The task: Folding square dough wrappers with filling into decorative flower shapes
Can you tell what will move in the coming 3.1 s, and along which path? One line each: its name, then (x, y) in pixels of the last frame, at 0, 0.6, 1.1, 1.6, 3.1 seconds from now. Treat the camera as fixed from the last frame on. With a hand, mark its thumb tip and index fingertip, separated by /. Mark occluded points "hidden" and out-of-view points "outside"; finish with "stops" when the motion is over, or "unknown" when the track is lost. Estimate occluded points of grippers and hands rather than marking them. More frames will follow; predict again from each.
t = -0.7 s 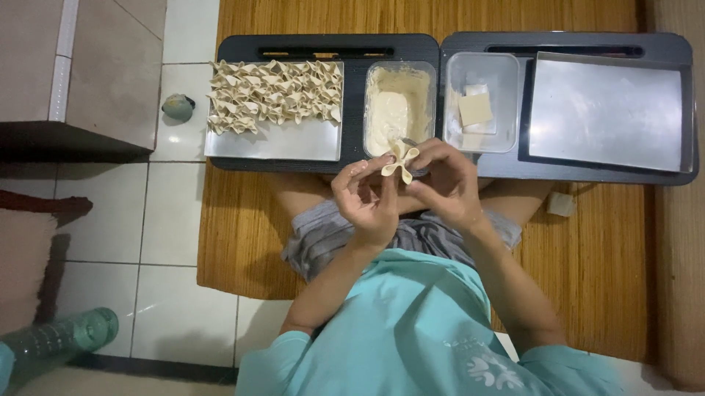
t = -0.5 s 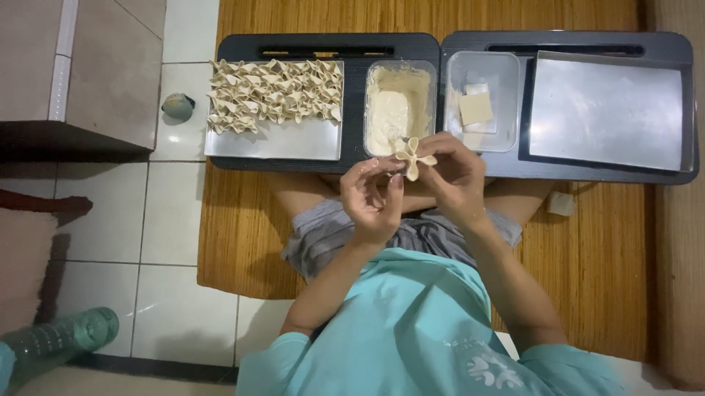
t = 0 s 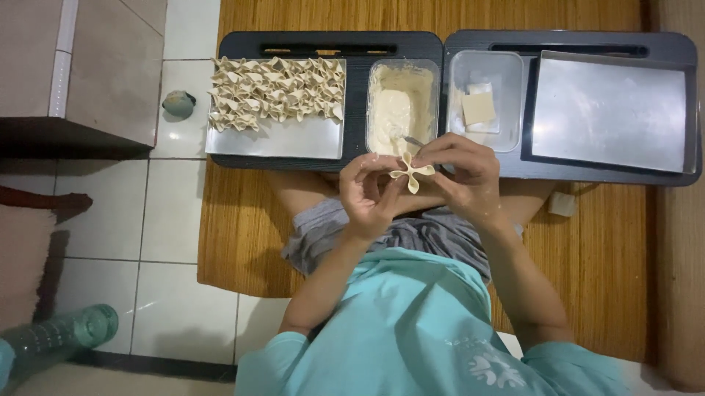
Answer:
flower-shaped folded dough wrapper: (411, 172) (368, 161) (382, 165) (353, 165) (262, 117)
left hand: (403, 174)/(380, 153) (366, 164)/(338, 163) (381, 162)/(355, 150) (352, 168)/(325, 159) (275, 146)/(259, 131)
right hand: (413, 173)/(414, 164) (377, 180)/(384, 162) (384, 165)/(383, 159) (352, 167)/(353, 162) (268, 119)/(268, 120)

